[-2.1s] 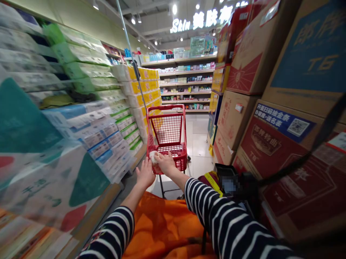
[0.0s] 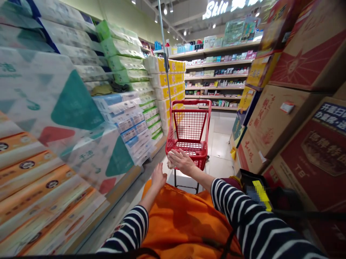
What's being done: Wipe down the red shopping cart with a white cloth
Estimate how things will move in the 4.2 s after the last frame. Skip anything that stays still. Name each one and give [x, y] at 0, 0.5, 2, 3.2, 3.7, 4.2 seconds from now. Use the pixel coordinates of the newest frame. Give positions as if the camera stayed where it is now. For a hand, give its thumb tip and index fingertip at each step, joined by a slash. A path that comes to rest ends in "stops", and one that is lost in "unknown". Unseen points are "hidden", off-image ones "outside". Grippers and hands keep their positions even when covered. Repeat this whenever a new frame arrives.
white cloth: [171, 160] [176, 173] [192, 173] [180, 167] [170, 165] [180, 166]
left hand: [167, 176]/[166, 164] [167, 170]/[169, 157] [181, 181]/[181, 167] unknown
right hand: [175, 164]/[168, 162] [177, 174]/[173, 172] [194, 176]/[189, 173] [183, 171]/[177, 168] [172, 168]/[168, 165] [182, 170]/[177, 167]

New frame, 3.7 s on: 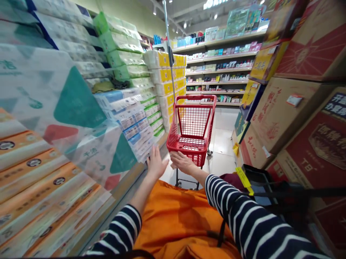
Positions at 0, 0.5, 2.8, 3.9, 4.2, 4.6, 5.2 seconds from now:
red shopping cart: [191, 132] [191, 132] [191, 132] [191, 132] [191, 132] [191, 132] [200, 129]
white cloth: [174, 160] [184, 162] hidden [177, 150] [189, 175] [196, 171] [203, 150]
left hand: [168, 158]/[159, 144] [176, 176]/[174, 161] unknown
right hand: [175, 164]/[171, 161] [186, 165]/[180, 163] unknown

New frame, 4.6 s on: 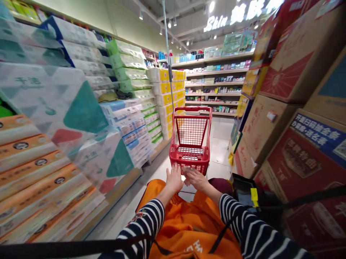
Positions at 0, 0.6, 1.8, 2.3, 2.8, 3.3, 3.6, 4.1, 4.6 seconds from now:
red shopping cart: [191, 140] [188, 137] [183, 139] [178, 141] [176, 145] stops
white cloth: [185, 176] [193, 157] hidden [209, 155] [210, 153] [184, 147] [149, 140] [174, 146] [210, 152]
left hand: [181, 179]/[179, 165] [169, 163]/[172, 154] [188, 162]/[193, 151] [181, 159]/[185, 147] [167, 155]/[168, 143] [156, 158]/[157, 145] [154, 163]/[154, 150] [164, 158]/[161, 145] [174, 159]/[174, 145]
right hand: [188, 177]/[182, 174] [196, 160]/[193, 155] unknown

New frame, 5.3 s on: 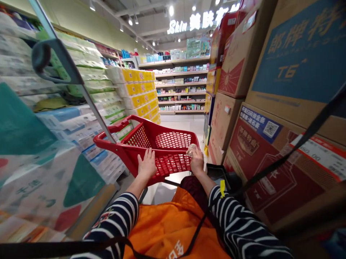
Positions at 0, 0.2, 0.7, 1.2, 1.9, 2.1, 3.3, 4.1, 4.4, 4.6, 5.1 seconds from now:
white cloth: [191, 150] [173, 150] [174, 150] [148, 148] [102, 141] [83, 107] [127, 166] [141, 160] [149, 164] [155, 171] [165, 170]
left hand: [153, 164]/[153, 150] [152, 164]/[153, 151] [153, 164]/[153, 150] [133, 171]/[130, 157] [114, 167]/[105, 153] [107, 146]/[94, 133] [125, 179]/[121, 165] [136, 178]/[134, 165] [143, 179]/[140, 165] [149, 179]/[147, 166] [159, 179]/[158, 165]
right hand: [193, 154]/[190, 148] [179, 154]/[174, 148] [177, 154]/[174, 148] [155, 151]/[148, 146] [110, 147]/[100, 145] [88, 111]/[76, 105] [128, 170]/[124, 167] [145, 164]/[138, 161] [151, 168]/[145, 165] [158, 173]/[152, 169] [167, 173]/[161, 169]

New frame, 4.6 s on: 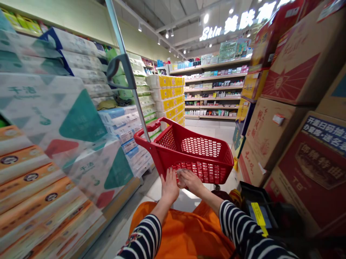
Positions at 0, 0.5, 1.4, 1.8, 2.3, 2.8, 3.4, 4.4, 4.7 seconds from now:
white cloth: [181, 177] [191, 178] [202, 174] [210, 175] [218, 174] [204, 163] [190, 160] [179, 179] [169, 153]
left hand: [175, 184]/[174, 169] [185, 187]/[185, 172] [195, 184]/[196, 169] [207, 187]/[209, 172] [207, 186]/[209, 171] [193, 178]/[193, 164] [182, 176]/[180, 162] [172, 182]/[172, 169] [161, 168]/[160, 157]
right hand: [183, 179]/[178, 174] [193, 182]/[187, 176] [208, 176]/[201, 170] [213, 180]/[205, 173] [223, 178]/[217, 172] [208, 169]/[203, 163] [195, 165]/[189, 160] [179, 179]/[175, 175] [174, 157]/[168, 152]

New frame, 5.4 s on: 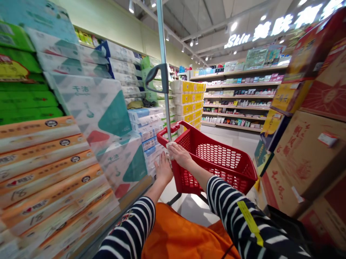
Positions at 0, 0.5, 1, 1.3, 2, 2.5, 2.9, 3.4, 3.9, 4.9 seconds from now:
red shopping cart: [207, 160] [207, 160] [207, 160] [207, 160] [216, 164] [222, 166] [229, 164] [226, 165] [214, 160] [207, 160]
white cloth: [170, 150] [162, 116] [171, 145] [194, 156] [219, 160] [200, 153] [211, 158] [211, 158] [232, 153] [205, 148]
left hand: [170, 168]/[166, 154] [165, 147]/[159, 133] [169, 158]/[168, 143] [179, 158]/[182, 146] [187, 166]/[188, 150] [184, 156]/[180, 148] [201, 161]/[197, 152] [198, 159]/[195, 151] [220, 161]/[214, 149] [200, 163]/[198, 146]
right hand: [171, 154]/[167, 150] [165, 120]/[159, 114] [175, 149]/[170, 146] [199, 161]/[194, 155] [226, 165]/[219, 158] [206, 160]/[200, 151] [211, 164]/[209, 154] [215, 166]/[209, 155] [236, 159]/[225, 153] [211, 151]/[205, 144]

